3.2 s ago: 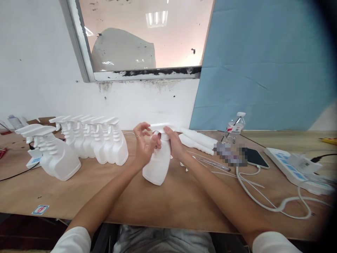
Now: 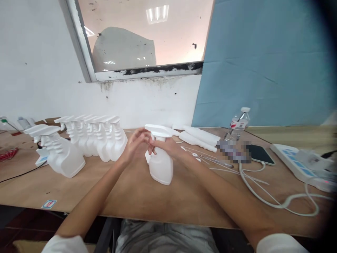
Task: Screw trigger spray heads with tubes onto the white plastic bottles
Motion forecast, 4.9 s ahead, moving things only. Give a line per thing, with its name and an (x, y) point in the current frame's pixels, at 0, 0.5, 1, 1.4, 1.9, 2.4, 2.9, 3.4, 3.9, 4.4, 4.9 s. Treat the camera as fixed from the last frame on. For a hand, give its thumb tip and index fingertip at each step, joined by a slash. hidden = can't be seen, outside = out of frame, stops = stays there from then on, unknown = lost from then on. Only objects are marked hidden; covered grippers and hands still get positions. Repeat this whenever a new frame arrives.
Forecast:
white bottle with spray head: (161, 161) (138, 166) (78, 157) stops
white trigger spray head: (147, 157) (147, 157) (147, 157) (147, 157) (168, 163) (165, 162) stops
small white ring gasket: hidden hidden hidden hidden (173, 155) (172, 155) (164, 160) (165, 158) hidden hidden hidden
left hand: (146, 135)/(151, 130) (132, 176)/(130, 168) (79, 164)/(68, 161) (150, 166)/(150, 153) (167, 164)/(168, 156) (163, 164)/(165, 160) (164, 164)/(165, 157) (165, 169)/(165, 161) stops
right hand: (151, 143)/(152, 144) (159, 167)/(153, 143) (192, 163)/(185, 161) (179, 152)/(175, 150) (176, 158)/(176, 160) (176, 155)/(174, 157) (168, 165)/(163, 163) (167, 166)/(164, 161) (168, 166)/(164, 160) (179, 156)/(174, 150) (199, 158)/(205, 160)

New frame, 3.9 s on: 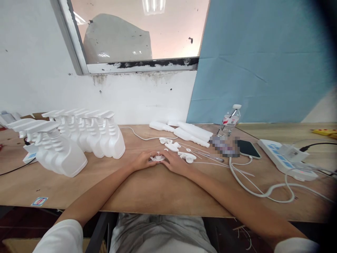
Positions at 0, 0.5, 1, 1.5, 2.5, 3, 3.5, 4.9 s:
thin white dip tube: hidden hidden (202, 153) (191, 150) (173, 134) (170, 135) (171, 136) (172, 144)
right hand: (161, 161)/(157, 155) (172, 151)/(167, 145) (191, 153)/(197, 155) (177, 140)/(177, 137) (165, 154)/(166, 154) (164, 155)/(165, 156) (164, 156)/(165, 157) (163, 156)/(165, 161)

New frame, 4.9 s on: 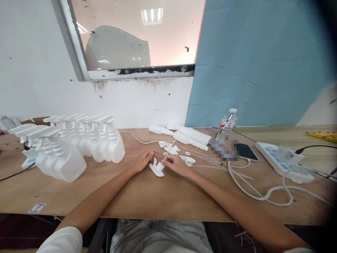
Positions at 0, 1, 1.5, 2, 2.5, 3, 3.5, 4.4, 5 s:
white trigger spray head: (157, 169) (156, 167) (130, 150) (132, 151) (140, 155) (138, 139) (160, 131) stops
white plastic bottle: (194, 135) (190, 134) (196, 139) (195, 141) (173, 152) (170, 149) (158, 159) stops
thin white dip tube: (171, 148) (164, 157) (145, 139) (154, 141) hidden hidden hidden hidden hidden
left hand: (153, 153)/(158, 154) (161, 174)/(162, 163) (126, 143)/(134, 143) (130, 143)/(137, 144) (140, 145)/(143, 150) (139, 129)/(143, 135) (167, 127)/(163, 135) (166, 131)/(161, 135) (168, 132)/(165, 135)
right hand: (162, 160)/(165, 166) (201, 146)/(198, 137) (210, 134)/(208, 134) (207, 134)/(205, 135) (184, 144)/(182, 142) (180, 146)/(180, 145) (162, 168)/(160, 151) (164, 147)/(157, 141) (161, 135)/(154, 135)

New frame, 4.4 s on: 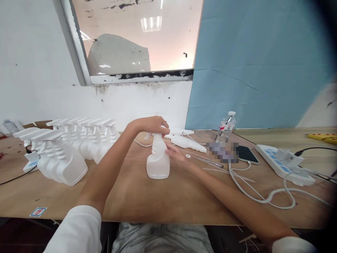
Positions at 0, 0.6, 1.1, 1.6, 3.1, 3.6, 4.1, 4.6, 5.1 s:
white trigger spray head: (160, 131) (161, 131) (161, 131) (159, 132) (155, 130) (157, 131) (157, 131) (135, 135) (76, 138)
white plastic bottle: (158, 160) (159, 160) (159, 160) (158, 161) (158, 160) (159, 164) (160, 164) (143, 166) (92, 167)
left hand: (166, 133)/(162, 137) (168, 134)/(165, 137) (169, 134)/(170, 135) (169, 135)/(171, 139) (141, 128)/(145, 130) (155, 167)/(156, 158) (155, 169)/(155, 161) (139, 176)/(134, 168) (94, 176)/(85, 179)
right hand: (165, 149)/(157, 144) (162, 137)/(155, 137) (160, 137)/(154, 136) (155, 138)/(153, 137) (159, 138)/(156, 135) (156, 147)/(151, 139) (158, 148)/(150, 141) (157, 165)/(151, 151) (181, 160)/(179, 162)

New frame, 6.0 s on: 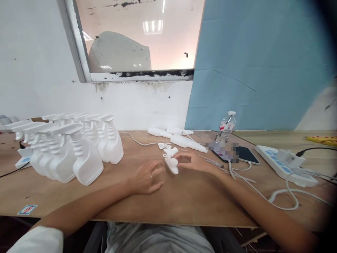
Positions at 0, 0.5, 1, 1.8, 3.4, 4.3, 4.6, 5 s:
white trigger spray head: (172, 164) (166, 169) (167, 168) (166, 171) (168, 172) stops
thin white dip tube: hidden hidden hidden hidden (205, 160) (199, 176) (189, 143) (188, 140)
small white ring gasket: hidden (187, 157) (172, 156) (166, 164) hidden hidden hidden hidden
left hand: (162, 184)/(166, 170) (169, 180)/(169, 164) (167, 171)/(166, 162) (164, 174)/(165, 166) stops
right hand: (177, 165)/(173, 163) (188, 157)/(183, 155) (173, 157)/(171, 157) (168, 176)/(165, 166) (210, 160)/(210, 161) (185, 157)/(180, 153) (181, 151)/(178, 152) (179, 151)/(177, 156)

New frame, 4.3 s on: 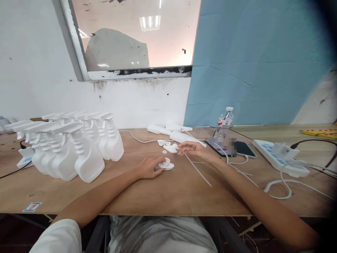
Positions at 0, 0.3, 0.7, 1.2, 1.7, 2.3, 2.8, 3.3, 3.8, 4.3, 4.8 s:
white trigger spray head: (166, 165) (167, 165) (167, 166) (168, 165) (168, 165) (167, 166) (167, 166) (167, 166) (167, 165) (162, 155) (139, 104)
thin white dip tube: (197, 169) (188, 138) (186, 135) (174, 138) (171, 136) (170, 137) (169, 136) (168, 137) (167, 140) (156, 135) (178, 93)
white plastic bottle: (186, 138) (186, 138) (186, 138) (186, 138) (186, 138) (186, 138) (186, 138) (186, 138) (186, 138) (193, 132) (197, 152)
left hand: (163, 170)/(166, 163) (163, 170)/(167, 161) (164, 171)/(168, 162) (164, 171)/(168, 162) (165, 170)/(168, 162) (165, 170)/(168, 164) (164, 171)/(168, 163) (165, 171)/(167, 162) (165, 171)/(167, 161) (161, 160)/(158, 152) (138, 108)/(140, 102)
right hand: (184, 152)/(179, 148) (180, 146)/(177, 147) (178, 146)/(176, 151) (172, 144)/(171, 153) (166, 140)/(174, 149) (167, 139)/(173, 151) (167, 138)/(173, 151) (169, 140)/(170, 150) (197, 145)/(199, 142) (201, 127)/(204, 125) (194, 130)/(190, 127)

